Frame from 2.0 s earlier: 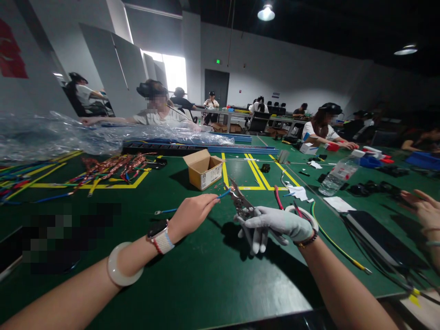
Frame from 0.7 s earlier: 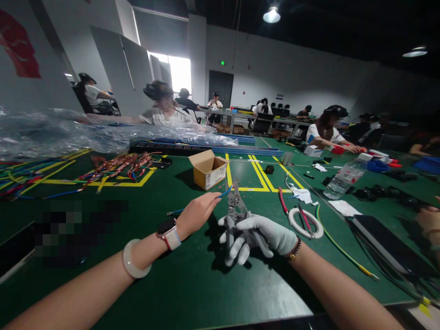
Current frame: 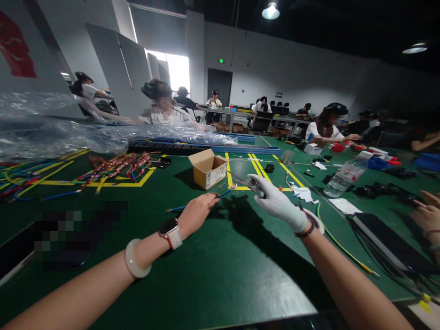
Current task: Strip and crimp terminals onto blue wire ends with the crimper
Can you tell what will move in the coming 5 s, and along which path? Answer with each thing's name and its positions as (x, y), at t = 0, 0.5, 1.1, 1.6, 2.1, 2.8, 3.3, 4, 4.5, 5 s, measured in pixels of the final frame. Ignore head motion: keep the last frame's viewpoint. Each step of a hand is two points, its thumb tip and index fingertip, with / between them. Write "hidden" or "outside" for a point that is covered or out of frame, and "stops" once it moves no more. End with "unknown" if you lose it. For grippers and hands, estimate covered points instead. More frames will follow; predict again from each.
blue wire with ring terminal: (220, 196) (222, 206) (222, 209) (221, 209) (221, 211) (218, 212) (218, 210) (220, 217) (220, 217) (203, 248)
metal wire stripper and crimper pliers: (253, 183) (244, 199) (244, 201) (244, 203) (244, 206) (246, 207) (245, 204) (246, 203) (245, 201) (242, 199)
left hand: (218, 201)/(220, 199) (216, 210)/(217, 207) (218, 211)/(218, 211) (218, 212)/(217, 214) (217, 213)/(218, 212) (217, 212)/(218, 211) (216, 211)/(219, 209) (229, 217)/(225, 229) (228, 215)/(224, 225) (236, 220)/(229, 221)
right hand: (259, 196)/(249, 176) (259, 204)/(247, 181) (259, 206)/(247, 181) (258, 209)/(245, 185) (258, 206)/(248, 195) (259, 207)/(251, 199) (256, 204)/(251, 197) (258, 201)/(247, 188) (260, 202)/(247, 182) (253, 205)/(247, 181)

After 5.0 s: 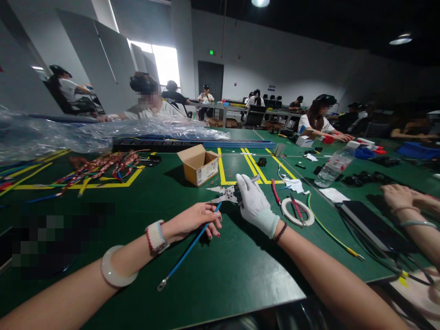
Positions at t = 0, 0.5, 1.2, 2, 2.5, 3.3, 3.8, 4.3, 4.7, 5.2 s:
blue wire with ring terminal: (193, 245) (195, 249) (189, 233) (186, 234) (186, 228) (191, 229) (188, 224) (213, 186) stops
metal wire stripper and crimper pliers: (234, 193) (235, 194) (246, 186) (215, 162) (239, 168) (240, 188) (242, 191) (236, 193) (233, 199) (240, 186)
left hand: (226, 215)/(220, 217) (226, 216)/(219, 219) (220, 208)/(218, 213) (217, 211)/(217, 218) (215, 204)/(216, 208) (219, 200)/(210, 202) (218, 197)/(219, 204) (212, 190)/(213, 197) (209, 190)/(212, 197) (213, 188)/(209, 198)
right hand: (244, 199)/(238, 176) (246, 199)/(240, 185) (256, 189)/(251, 183) (218, 172)/(219, 174) (244, 183)/(238, 175) (249, 194)/(243, 185) (243, 194)/(247, 193) (234, 205)/(238, 210) (230, 208)/(228, 222) (245, 191)/(239, 188)

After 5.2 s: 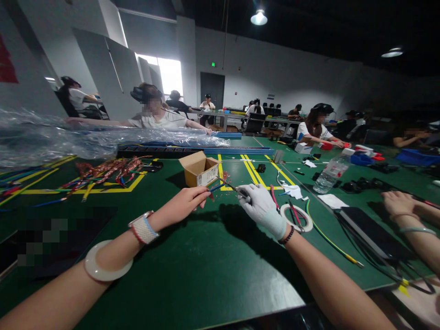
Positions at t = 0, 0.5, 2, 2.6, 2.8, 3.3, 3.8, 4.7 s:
blue wire with ring terminal: (213, 189) (212, 189) (212, 194) (212, 191) (214, 192) (186, 227) (210, 199) (204, 185)
metal wire stripper and crimper pliers: (239, 192) (238, 193) (238, 195) (233, 199) (238, 196) (243, 189) (239, 195) (227, 205)
left hand: (212, 193)/(209, 203) (213, 195)/(212, 201) (216, 198)/(214, 204) (213, 195)/(214, 202) (214, 196)/(217, 204) (218, 202)/(214, 207) (218, 202)/(214, 209) (200, 191)/(204, 189)
right hand: (243, 197)/(238, 193) (242, 199)/(237, 184) (236, 202)/(245, 212) (231, 209)/(230, 225) (237, 210)/(234, 213) (250, 194)/(249, 180) (239, 201)/(245, 207) (230, 218)/(217, 225)

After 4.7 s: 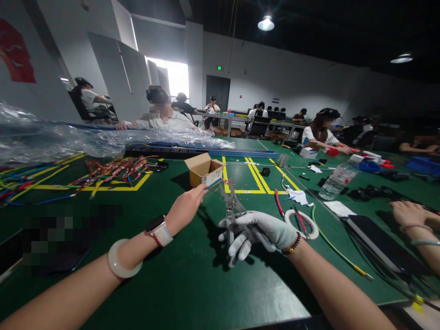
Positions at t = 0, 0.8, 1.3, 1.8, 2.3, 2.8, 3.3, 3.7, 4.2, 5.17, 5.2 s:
blue wire with ring terminal: (210, 187) (213, 201) (214, 205) (214, 207) (214, 208) (214, 208) (213, 208) (215, 207) (215, 208) (220, 211) (220, 211)
metal wire stripper and crimper pliers: (233, 208) (242, 198) (240, 201) (240, 202) (240, 203) (240, 205) (239, 206) (241, 201) stops
left hand: (206, 193)/(209, 191) (210, 206)/(211, 203) (211, 209)/(213, 206) (211, 211)/(212, 208) (210, 212)/(212, 209) (210, 212)/(212, 210) (210, 212)/(211, 210) (211, 211)/(213, 207) (211, 211)/(212, 209) (225, 215)/(217, 217) (225, 215)/(218, 217)
right hand: (236, 221)/(222, 228) (250, 207)/(245, 186) (249, 207)/(243, 185) (248, 204)/(245, 186) (246, 208)/(243, 194) (246, 205)/(244, 196) (247, 207)/(244, 202) (249, 203)/(247, 195) (251, 201)/(245, 189) (252, 200)/(250, 196) (252, 200)/(250, 196)

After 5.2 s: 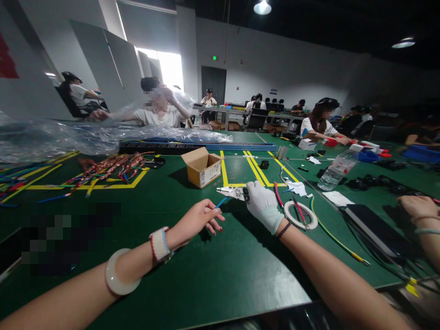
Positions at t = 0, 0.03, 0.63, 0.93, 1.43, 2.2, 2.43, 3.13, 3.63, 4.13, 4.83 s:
blue wire with ring terminal: (219, 205) (219, 205) (207, 243) (216, 251) (217, 252) (207, 245) (206, 249) (205, 230) (203, 231) (198, 215) (212, 194)
metal wire stripper and crimper pliers: (241, 193) (241, 193) (240, 194) (238, 195) (240, 197) (225, 129) (215, 122) (249, 186) stops
left hand: (224, 209)/(216, 211) (224, 209)/(217, 212) (229, 213)/(225, 214) (233, 218)/(227, 220) (232, 217)/(228, 220) (221, 213)/(223, 217) (221, 213)/(222, 217) (219, 200)/(222, 204) (224, 202)/(224, 206) (220, 192)/(216, 194) (218, 198)/(214, 199)
right hand: (251, 193)/(249, 189) (251, 193)/(249, 189) (249, 197)/(245, 178) (247, 198)/(243, 186) (248, 197)/(245, 193) (218, 139)/(212, 136) (213, 134)/(205, 131) (257, 191)/(252, 177) (254, 195)/(249, 181) (251, 197)/(246, 183) (253, 193)/(249, 178)

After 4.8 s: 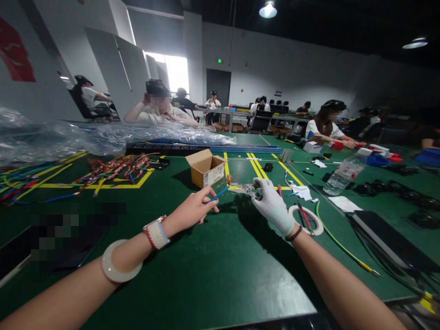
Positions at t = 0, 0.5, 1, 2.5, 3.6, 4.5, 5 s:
metal wire stripper and crimper pliers: (250, 190) (249, 194) (245, 200) (260, 181) (242, 197) stops
left hand: (221, 202)/(217, 202) (223, 205)/(221, 211) (220, 203)/(223, 208) (210, 200)/(211, 201) (212, 206)/(214, 204) stops
right hand: (256, 197)/(253, 181) (255, 198)/(253, 194) (240, 211)/(246, 220) (261, 197)/(247, 187) (251, 201)/(248, 180) (251, 201)/(246, 188) (251, 204)/(246, 193)

